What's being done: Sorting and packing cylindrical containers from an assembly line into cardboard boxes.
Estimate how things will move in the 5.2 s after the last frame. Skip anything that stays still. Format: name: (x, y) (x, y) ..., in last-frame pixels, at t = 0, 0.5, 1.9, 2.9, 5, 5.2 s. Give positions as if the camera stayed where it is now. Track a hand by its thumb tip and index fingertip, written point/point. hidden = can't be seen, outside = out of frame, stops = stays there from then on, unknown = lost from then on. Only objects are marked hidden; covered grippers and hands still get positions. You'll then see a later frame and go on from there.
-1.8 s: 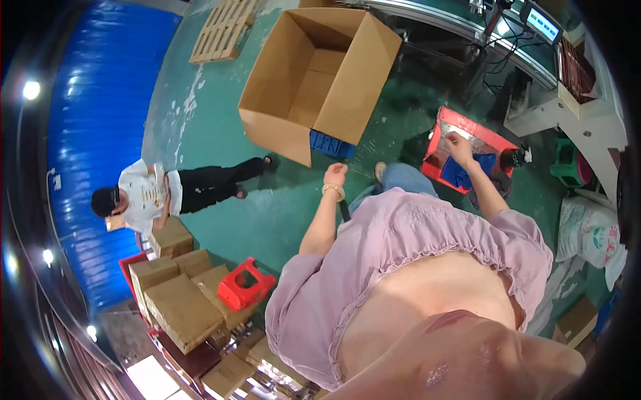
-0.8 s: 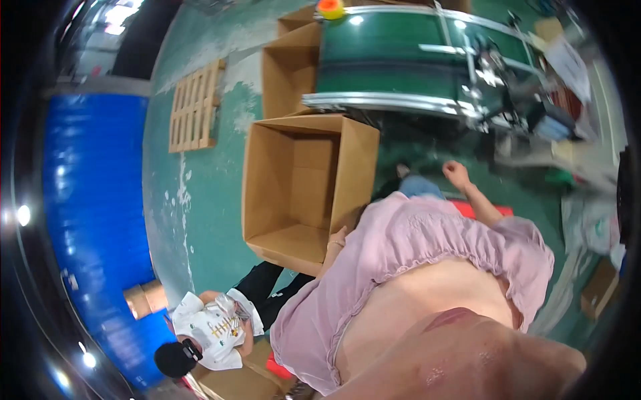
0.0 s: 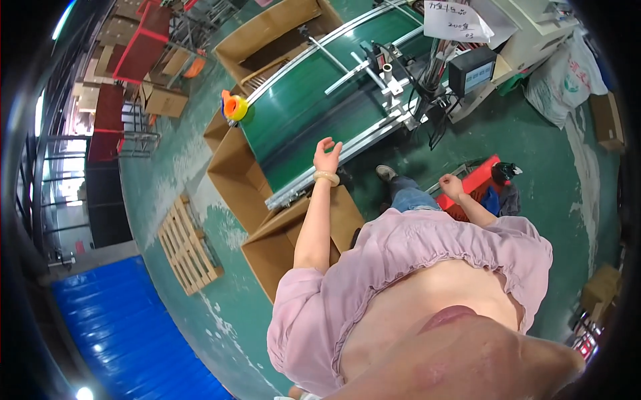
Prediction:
left hand: (341, 143)/(330, 139) (345, 152)/(338, 149) (357, 228)/(356, 229) (329, 137)/(299, 123) (329, 116)/(324, 106) (351, 113)/(351, 108)
right hand: (440, 182)/(439, 181) (432, 177)/(432, 176) (440, 180)/(441, 181) (439, 181)/(442, 183) (471, 86)/(470, 82) (417, 66)/(421, 58)

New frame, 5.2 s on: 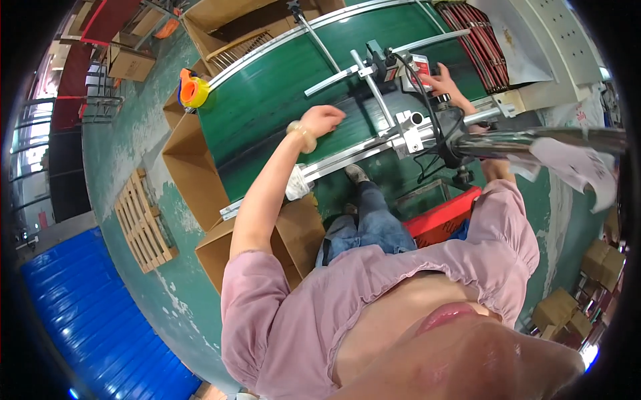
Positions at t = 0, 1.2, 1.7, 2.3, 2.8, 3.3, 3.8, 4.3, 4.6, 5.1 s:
white plastic pack with red label: (415, 73) (322, 108) (279, 182) (310, 201) (372, 201) (407, 210) (378, 194) (383, 221) (417, 237) (419, 228)
white plastic pack with red label: hidden (485, 51) (485, 51) (485, 51) (485, 51) (485, 51) (300, 118) (356, 191) (410, 196) (410, 186)
left hand: (337, 121)/(338, 114) (331, 128)/(305, 108) (253, 199)/(301, 183) (304, 231)/(306, 202) (339, 210)/(314, 186) (353, 105)/(334, 91) (306, 136)/(299, 122) (337, 187)/(340, 173) (347, 75)/(348, 52) (338, 87)/(328, 60)
right hand: (427, 80)/(434, 71) (444, 183)/(444, 181) (340, 181)/(335, 157) (353, 217)/(349, 184) (383, 217)/(389, 180) (416, 214)/(422, 188) (388, 186)/(380, 168) (373, 197)/(366, 177) (417, 215)/(419, 196) (419, 203)/(420, 185)

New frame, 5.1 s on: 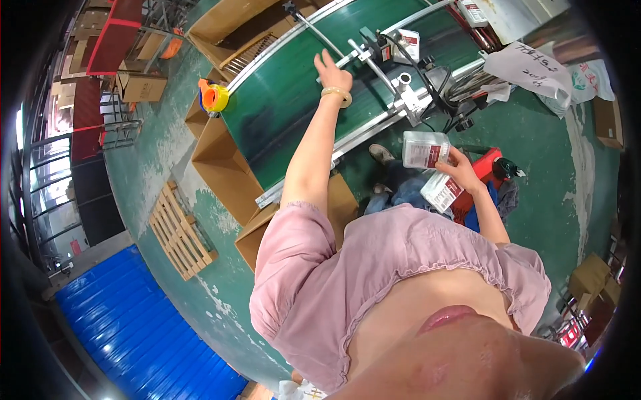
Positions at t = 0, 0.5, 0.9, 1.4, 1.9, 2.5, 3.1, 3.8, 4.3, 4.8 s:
white plastic pack with red label: (442, 190) (436, 191) (439, 192) (412, 180) (420, 181) (388, 166) (267, 133) (337, 169) (362, 206) (374, 215)
white plastic pack with red label: (426, 150) (412, 156) (411, 158) (377, 151) (392, 150) (345, 127) (213, 140) (315, 156) (348, 201) (349, 195)
white plastic pack with red label: (406, 46) (406, 46) (334, 86) (292, 120) (271, 156) (257, 146) (215, 187) (286, 258) (324, 279) (411, 238)
white plastic pack with red label: (473, 12) (473, 12) (473, 12) (473, 12) (473, 12) (473, 12) (226, 164) (367, 188) (393, 228) (395, 242)
left hand: (345, 71)/(330, 48) (360, 96)/(331, 68) (340, 102)/(320, 68) (310, 135)/(270, 98) (290, 153)/(254, 140) (255, 140)/(256, 133) (212, 187)/(214, 164) (263, 262)/(271, 218) (305, 289)/(314, 242) (353, 261)/(362, 235)
right hand: (437, 165)/(436, 148) (429, 171)/(427, 147) (429, 173)/(428, 149) (401, 159)/(399, 141) (410, 157)/(410, 141) (377, 128)/(368, 132) (247, 120)/(251, 134) (350, 129)/(315, 147) (377, 151)/(343, 175) (363, 166)/(344, 171)

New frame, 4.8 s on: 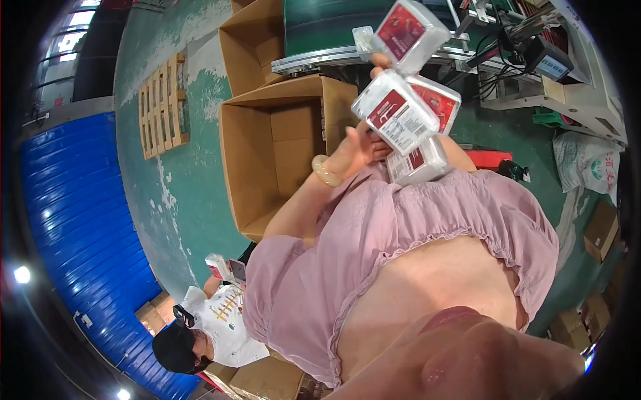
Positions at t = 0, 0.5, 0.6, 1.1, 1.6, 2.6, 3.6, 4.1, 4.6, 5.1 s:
white plastic pack with red label: (395, 112) (372, 121) (364, 132) (341, 50) (339, 42) (339, 42) (339, 42) (339, 42) hidden hidden
white plastic pack with red label: (411, 35) (371, 43) (390, 41) (415, 37) (415, 45) (470, 167) (472, 174) stops
white plastic pack with red label: (418, 160) (409, 161) (416, 163) (424, 158) (421, 161) (445, 154) (463, 199) (476, 216) (490, 200) (503, 184)
white plastic pack with red label: (435, 104) (409, 106) (418, 109) (434, 106) (430, 107) (450, 180) (462, 192) stops
dark green spray bottle: (513, 171) (513, 171) (513, 171) (513, 171) (513, 171) (513, 171) (513, 171) (511, 175) (528, 219) (534, 203)
left hand: (367, 122)/(380, 115) (362, 92)/(368, 104) (343, 97)/(357, 97) (340, 63)/(342, 35) (338, 57)/(329, 30) (432, 147)/(454, 161) (460, 215)/(453, 184) (467, 214)/(475, 201) (481, 206)/(488, 196) (498, 195)/(499, 182)
right hand: (409, 61)/(386, 60) (386, 66)/(358, 67) (396, 64)/(363, 64) (428, 66)/(393, 60) (427, 68)/(389, 66) (462, 169)/(461, 175) (496, 177)/(503, 180) (511, 166)/(515, 159) (518, 210)/(516, 200) (521, 201)/(517, 190)

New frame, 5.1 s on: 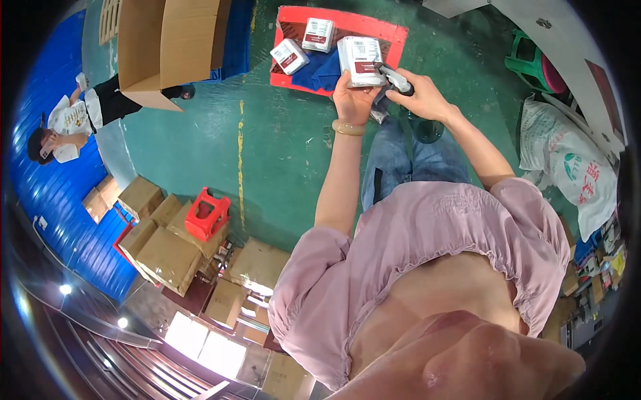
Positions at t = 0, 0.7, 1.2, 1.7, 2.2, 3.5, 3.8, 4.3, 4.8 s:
white plastic pack with red label: (319, 34) (319, 34) (319, 34) (319, 34) (319, 34) (319, 34) (319, 34) (319, 34) (263, 56)
white plastic pack with red label: (362, 62) (342, 85) (350, 92) (353, 96) (339, 87) (274, 99) (252, 104) (231, 47) (240, 53)
dark green spray bottle: (416, 108) (391, 35) (375, 45) stops
gray cloth: (383, 104) (383, 104) (372, 85) (366, 84) (361, 75) (319, 85) (315, 105) stops
left hand: (343, 72)/(358, 59) (329, 95)/(342, 84) (341, 100)/(353, 92) (341, 103)/(353, 95) (334, 99)/(337, 88) (269, 111)/(287, 92) (269, 109)/(250, 104) (249, 49)/(228, 50) (276, 63)/(256, 57)
right hand: (389, 95)/(390, 79) (374, 31)/(385, 13) (381, 82)/(386, 75) (363, 86)/(361, 83) (359, 71)/(360, 65) (321, 96)/(322, 83) (342, 94)/(348, 80) (334, 82)/(339, 65) (322, 77)/(329, 51)

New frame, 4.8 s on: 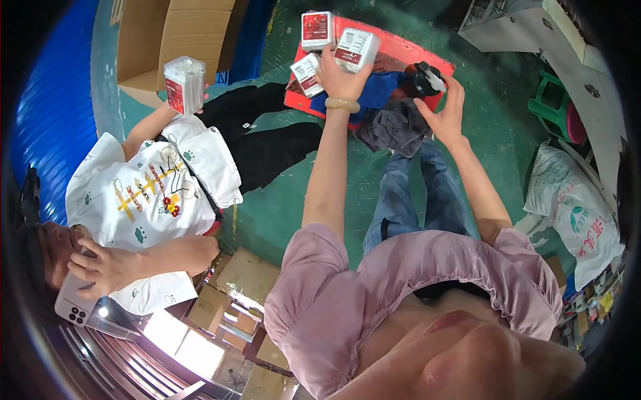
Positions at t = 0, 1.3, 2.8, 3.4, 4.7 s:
white plastic pack with red label: (356, 50) (350, 69) (359, 108) (358, 107) (353, 113)
gray cloth: (395, 128) (395, 128) (395, 128) (369, 112) (369, 118)
left hand: (368, 64)/(340, 48) (332, 90)/(370, 78) (348, 132)/(364, 122) (335, 121)/(349, 112) (338, 144)/(305, 125)
right hand: (421, 99)/(442, 74) (428, 95)/(444, 67) (430, 113)/(444, 103) (368, 115)/(366, 110) (390, 121)/(396, 106)

